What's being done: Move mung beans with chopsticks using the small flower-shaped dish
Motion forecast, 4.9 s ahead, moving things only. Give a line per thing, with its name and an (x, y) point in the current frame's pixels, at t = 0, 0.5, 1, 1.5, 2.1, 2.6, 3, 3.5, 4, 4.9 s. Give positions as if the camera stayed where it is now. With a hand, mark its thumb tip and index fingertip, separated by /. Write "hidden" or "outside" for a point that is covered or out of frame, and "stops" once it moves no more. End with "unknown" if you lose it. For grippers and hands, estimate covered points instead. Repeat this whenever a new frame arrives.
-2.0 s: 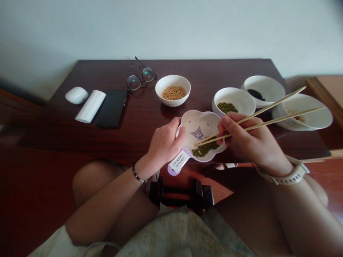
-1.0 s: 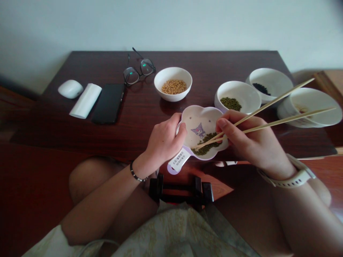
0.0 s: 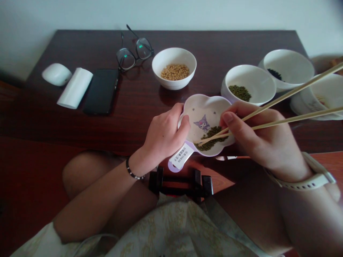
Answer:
pair of wooden chopsticks: (269, 116) (259, 120) (249, 127) (244, 134) (274, 124) (307, 106) (324, 96) (322, 98) (319, 99) (311, 151)
right hand: (223, 119)/(224, 131) (219, 122)/(222, 132) (219, 124)/(221, 135) (201, 140)/(208, 144) (207, 133)/(214, 141) (229, 111)/(222, 130) (256, 90)/(230, 121) (277, 89)/(226, 121) (278, 77)/(248, 94) (276, 119)/(277, 113)

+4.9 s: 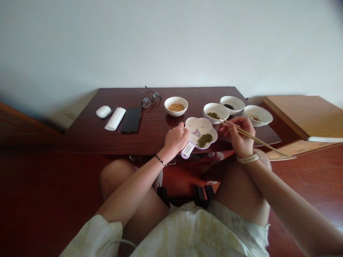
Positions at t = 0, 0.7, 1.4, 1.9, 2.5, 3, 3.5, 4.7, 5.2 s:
pair of wooden chopsticks: (249, 136) (256, 116) (232, 110) (235, 110) (232, 112) stops
right hand: (230, 124)/(231, 122) (237, 102)/(229, 110) (223, 100)/(215, 111) (219, 102)/(213, 115) (217, 105)/(212, 118) (217, 105)/(212, 119) (218, 105)/(212, 119) (214, 107)/(210, 121) (209, 112)/(206, 126)

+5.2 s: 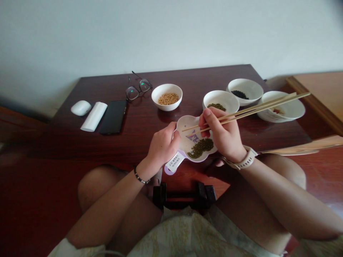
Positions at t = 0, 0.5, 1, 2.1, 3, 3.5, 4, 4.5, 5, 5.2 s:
pair of wooden chopsticks: (244, 113) (244, 116) (241, 124) (239, 128) (240, 138) (239, 153) (238, 148) stops
right hand: (206, 110)/(203, 129) (200, 117)/(198, 132) (192, 126)/(194, 138) (186, 135)/(193, 142) (185, 138)/(195, 143) (183, 139)/(194, 143) (183, 139)/(192, 143) stops

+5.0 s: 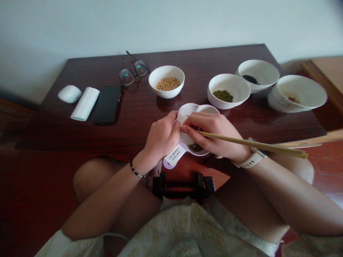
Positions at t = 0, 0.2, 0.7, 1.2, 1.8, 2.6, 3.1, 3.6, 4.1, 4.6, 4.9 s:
pair of wooden chopsticks: (245, 142) (245, 143) (246, 148) (249, 150) (247, 152) (237, 150) (236, 151) (237, 151) (236, 152) (234, 152) (232, 150)

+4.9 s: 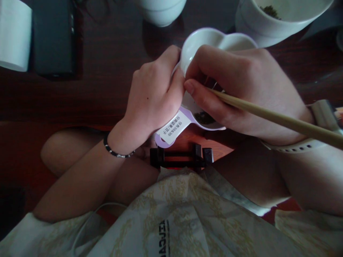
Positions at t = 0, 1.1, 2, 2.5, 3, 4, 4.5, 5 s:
pair of wooden chopsticks: (271, 116) (257, 106) (258, 108) (258, 108) (256, 107) (251, 110) (252, 111) (259, 119)
left hand: (179, 68)/(183, 83) (179, 68)/(185, 74) (179, 68)/(185, 77) (179, 70)/(182, 75) (180, 70)/(182, 75) (181, 72)/(183, 78) (180, 74)/(183, 78) (182, 78)/(178, 85)
right hand: (189, 88)/(190, 88) (184, 82)/(182, 75) (185, 79)/(186, 79) (184, 82)/(186, 77) (183, 82)/(187, 78) (185, 86)/(205, 88) (186, 87)/(201, 87) (186, 91)/(189, 92)

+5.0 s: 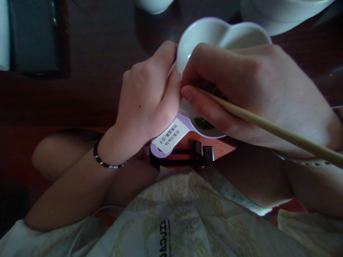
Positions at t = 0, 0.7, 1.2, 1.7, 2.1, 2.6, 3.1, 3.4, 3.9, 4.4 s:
purple flower-shaped dish: (215, 79) (216, 80) (212, 78) (211, 81) (214, 91) (209, 94) (205, 95) (206, 96) (209, 93) (211, 91)
pair of wooden chopsticks: (268, 126) (270, 128) (258, 117) (255, 118) (288, 147) (294, 152) hidden hidden hidden hidden
left hand: (179, 77)/(176, 84) (178, 77)/(173, 85) (182, 67)/(182, 55) (188, 67)/(180, 58) (179, 75)/(180, 83) (177, 78)/(178, 87) (178, 76)/(178, 85) (175, 75)/(180, 81) (175, 72)/(179, 76) (174, 70)/(178, 79)
right hand: (184, 93)/(188, 92) (186, 93)/(194, 95) unknown

